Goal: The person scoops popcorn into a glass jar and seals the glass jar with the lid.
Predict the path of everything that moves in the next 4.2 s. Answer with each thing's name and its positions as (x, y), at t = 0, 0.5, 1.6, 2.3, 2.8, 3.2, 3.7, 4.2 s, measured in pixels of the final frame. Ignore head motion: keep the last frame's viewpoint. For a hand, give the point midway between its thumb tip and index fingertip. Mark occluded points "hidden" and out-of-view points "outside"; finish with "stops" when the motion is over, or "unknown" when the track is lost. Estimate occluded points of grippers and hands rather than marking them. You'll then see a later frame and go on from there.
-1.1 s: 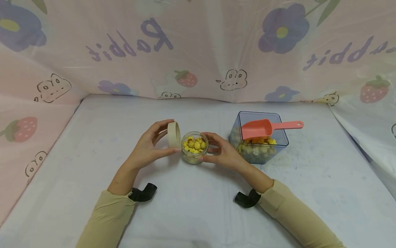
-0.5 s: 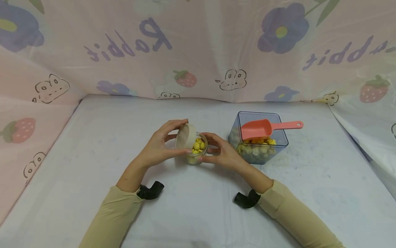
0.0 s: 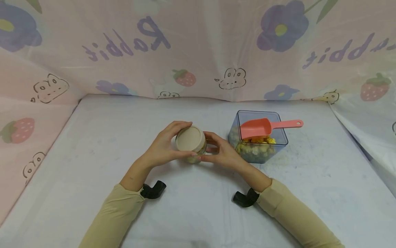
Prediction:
left hand: (195, 140) (197, 141) (198, 142) (197, 142) (193, 143) (190, 146) stops

